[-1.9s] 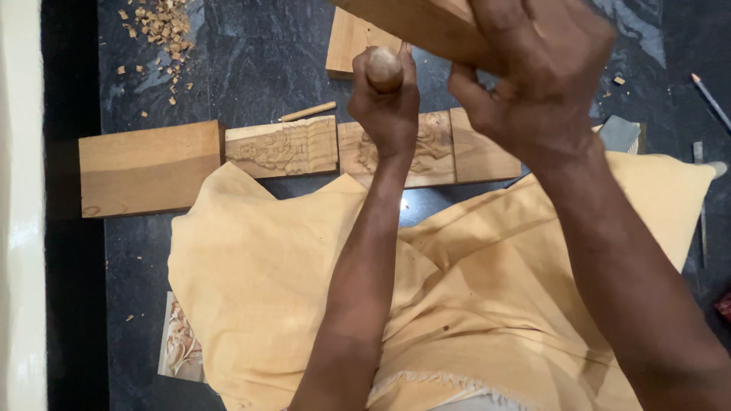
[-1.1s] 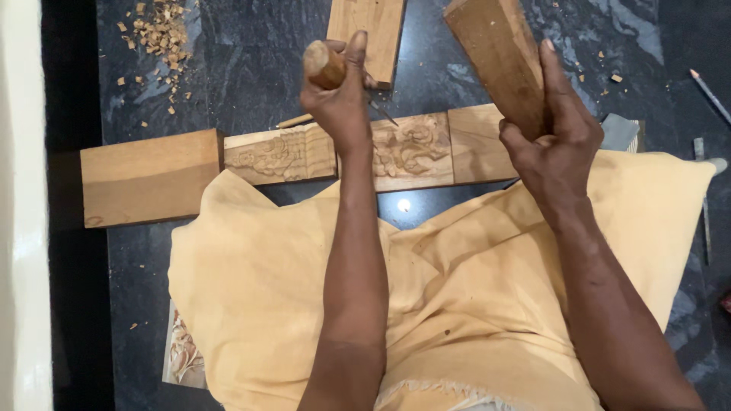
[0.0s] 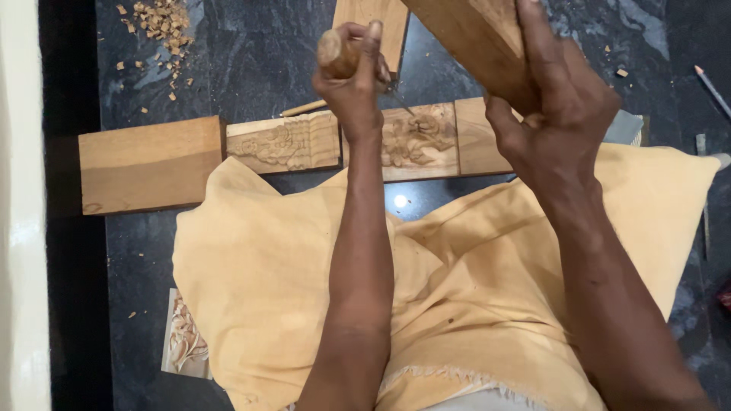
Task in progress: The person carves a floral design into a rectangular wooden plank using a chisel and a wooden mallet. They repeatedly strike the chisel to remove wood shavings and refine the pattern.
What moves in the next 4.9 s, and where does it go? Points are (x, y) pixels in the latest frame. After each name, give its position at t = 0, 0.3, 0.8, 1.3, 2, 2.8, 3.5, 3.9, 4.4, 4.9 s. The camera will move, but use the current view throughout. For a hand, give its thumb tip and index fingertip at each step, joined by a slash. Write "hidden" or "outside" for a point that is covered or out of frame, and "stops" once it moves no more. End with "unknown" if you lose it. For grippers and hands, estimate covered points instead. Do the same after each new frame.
wooden-handled chisel: (349, 65) (382, 60) (413, 74) (380, 65) (299, 35) (334, 129) (337, 128) (336, 127) (341, 130) (351, 131)
wooden block mallet: (480, 43) (510, 52) (444, 50) (478, 51) (497, 117) (497, 118) (496, 118) (496, 117) (381, 30) (299, 97)
left hand: (377, 34)/(371, 35) (417, 38)/(409, 44) (450, 66)/(436, 70) (404, 47)/(399, 43) (311, 5)/(292, 4) (323, 98)/(316, 99) (326, 102)/(322, 97) (328, 102)/(324, 95) (338, 105)/(333, 100) (338, 103)/(335, 101)
right hand: (511, 99)/(532, 19) (528, 104)/(565, 27) (493, 100)/(494, 31) (498, 114)/(527, 41) (486, 147)/(490, 134) (486, 145)/(492, 123) (487, 146)/(492, 124) (487, 148)/(493, 126) (431, 73)/(430, 5) (343, 68)/(290, 42)

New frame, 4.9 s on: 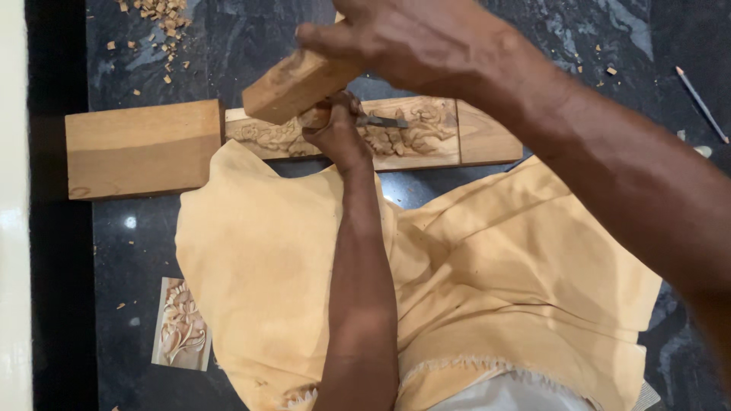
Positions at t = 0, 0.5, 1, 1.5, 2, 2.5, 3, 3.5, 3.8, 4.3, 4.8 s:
wooden-handled chisel: (354, 119) (351, 117) (363, 115) (363, 108) (402, 78) (359, 89) (337, 103) stops
wooden block mallet: (311, 78) (283, 30) (332, 75) (348, 59) (447, 21) (553, 50) (502, 99) (500, 99) (500, 100) (501, 98) (481, 41)
left hand: (342, 90)/(339, 88) (345, 88)/(342, 86) (354, 81)/(354, 85) (371, 78)/(363, 79) (429, 66)/(410, 58) (325, 39)/(327, 53) (320, 58)/(322, 68) (333, 66)/(332, 68) (333, 66)/(333, 67) (332, 66)/(333, 69) (349, 73)/(350, 73)
right hand: (355, 51)/(305, 20) (367, 54)/outside (388, 46)/(337, 19) (426, 46)/(391, 18) (521, 45)/(502, 5) (525, 98)/(581, 30) (487, 139)/(494, 117) (486, 140)/(494, 114) (487, 140)/(497, 114) (487, 140)/(499, 115) (491, 99)/(520, 37)

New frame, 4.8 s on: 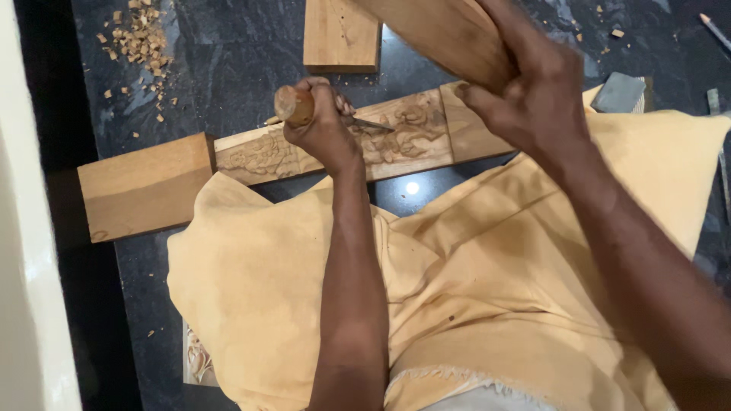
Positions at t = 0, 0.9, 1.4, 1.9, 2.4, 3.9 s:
wooden-handled chisel: (320, 114) (323, 110) (327, 99) (323, 91) (322, 110) (355, 60)
wooden block mallet: (445, 32) (268, 79) (285, 54) outside (526, 52) (515, 59)
left hand: (323, 84)/(323, 85) (321, 74)/(326, 80) (331, 57)/(336, 69) (319, 54)/(301, 43) (313, 66)/(313, 66) (362, 14)/(365, 29)
right hand: (469, 91)/(486, 21) (308, 35)/(251, 25) (341, 24)/(273, 7) (458, 21)/outside (516, 121)/(560, 54) (507, 127)/(544, 57)

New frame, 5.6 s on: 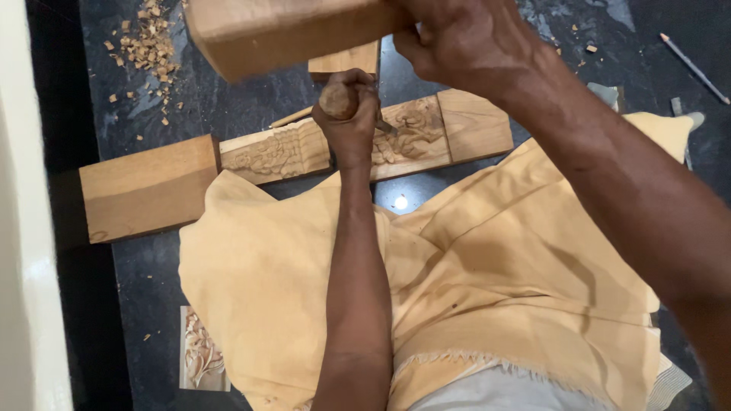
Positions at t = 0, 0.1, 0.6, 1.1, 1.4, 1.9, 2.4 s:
wooden-handled chisel: (346, 106) (348, 107) (363, 126) (333, 121) (292, 120) (325, 119) (327, 122)
wooden block mallet: hidden (333, 74) (358, 104) (500, 22) (519, 76) (510, 73) (509, 73)
left hand: (371, 86)/(366, 77) (372, 90)/(367, 79) (386, 105)/(367, 92) (296, 95)/(300, 81) (241, 101)/(240, 89) (318, 85)/(310, 83) (320, 92)/(313, 89)

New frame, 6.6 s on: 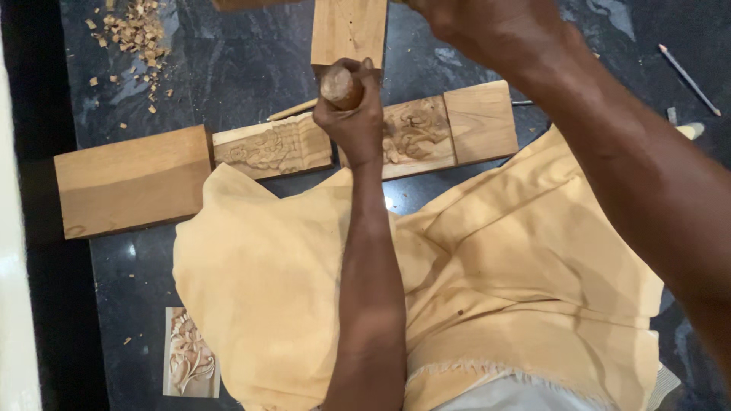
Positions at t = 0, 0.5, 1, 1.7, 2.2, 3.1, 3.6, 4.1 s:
wooden-handled chisel: (346, 92) (350, 97) (363, 92) (415, 109) (456, 106) (340, 94) stops
wooden block mallet: hidden hidden hidden (435, 66) (501, 49) (527, 82) stops
left hand: (370, 62)/(365, 68) (364, 60)/(363, 68) (386, 67)/(371, 65) (440, 87)/(417, 78) (465, 90)/(449, 75) (353, 57)/(352, 58) (352, 58)/(352, 58) (344, 57)/(348, 59)

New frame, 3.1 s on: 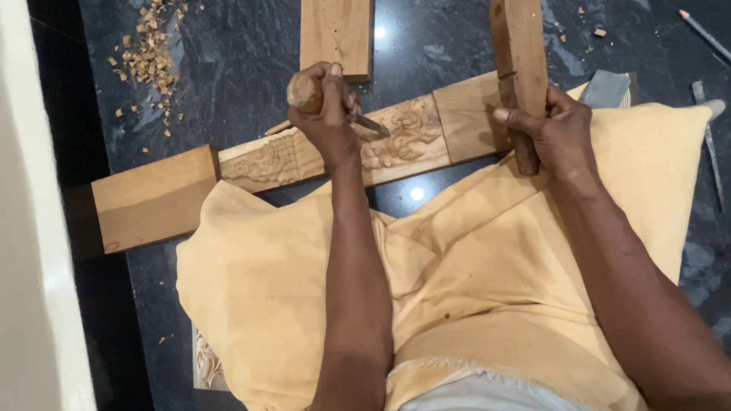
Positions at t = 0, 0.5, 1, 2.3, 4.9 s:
wooden-handled chisel: (326, 104) (325, 104) (328, 106) (371, 79) (342, 99)
wooden block mallet: (520, 71) (520, 73) (519, 75) hidden (300, 42)
left hand: (334, 68)/(334, 69) (333, 68)/(334, 68) (326, 68)/(331, 69) (397, 65)/(384, 58) (347, 65)/(344, 64)

